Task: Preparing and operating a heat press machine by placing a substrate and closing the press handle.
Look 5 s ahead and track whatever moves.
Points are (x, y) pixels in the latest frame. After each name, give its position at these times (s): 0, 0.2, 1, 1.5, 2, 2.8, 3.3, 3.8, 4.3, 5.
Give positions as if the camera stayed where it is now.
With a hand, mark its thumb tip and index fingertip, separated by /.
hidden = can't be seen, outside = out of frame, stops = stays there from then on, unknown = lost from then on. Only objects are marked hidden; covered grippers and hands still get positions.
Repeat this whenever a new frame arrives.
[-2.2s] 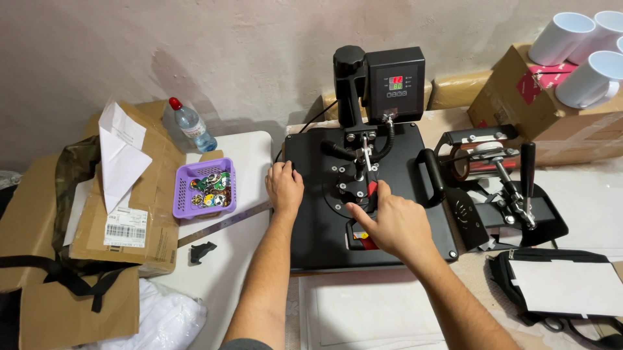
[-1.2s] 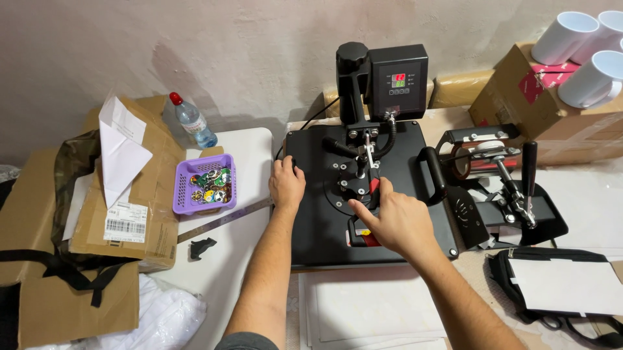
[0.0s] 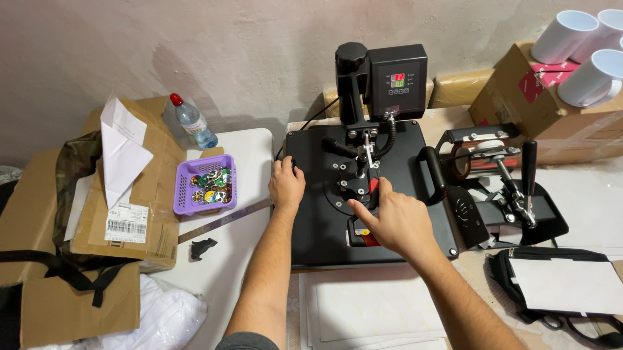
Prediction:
left hand: (295, 170)/(290, 161) (295, 170)/(290, 160) (294, 170)/(290, 160) (294, 170)/(290, 160) (294, 170)/(289, 160) (294, 170)/(290, 160) (294, 170)/(289, 159) (295, 169)/(287, 160) (295, 170)/(286, 171) (294, 168)/(286, 176)
right hand: (351, 203)/(384, 187) (351, 203)/(385, 188) (350, 203)/(384, 187) (351, 203)/(384, 187) (351, 203)/(384, 187) (351, 203)/(385, 187) (350, 203)/(385, 188) (351, 203)/(385, 188) (353, 205)/(381, 172) (351, 220)/(360, 196)

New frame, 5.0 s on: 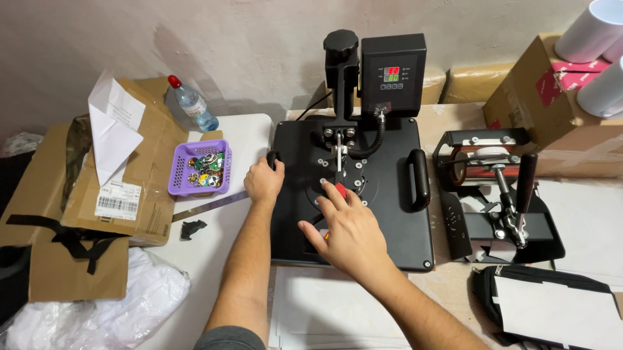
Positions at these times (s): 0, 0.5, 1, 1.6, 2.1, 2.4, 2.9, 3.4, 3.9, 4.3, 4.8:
right hand: (303, 227)/(320, 201) (299, 237)/(320, 204) (299, 234)/(319, 204) (300, 232)/(322, 199) (303, 228)/(331, 190) (304, 224)/(341, 183) (304, 224)/(333, 187) (305, 223)/(342, 182) (305, 223)/(341, 181) (305, 224)/(331, 188) (305, 223)/(330, 190)

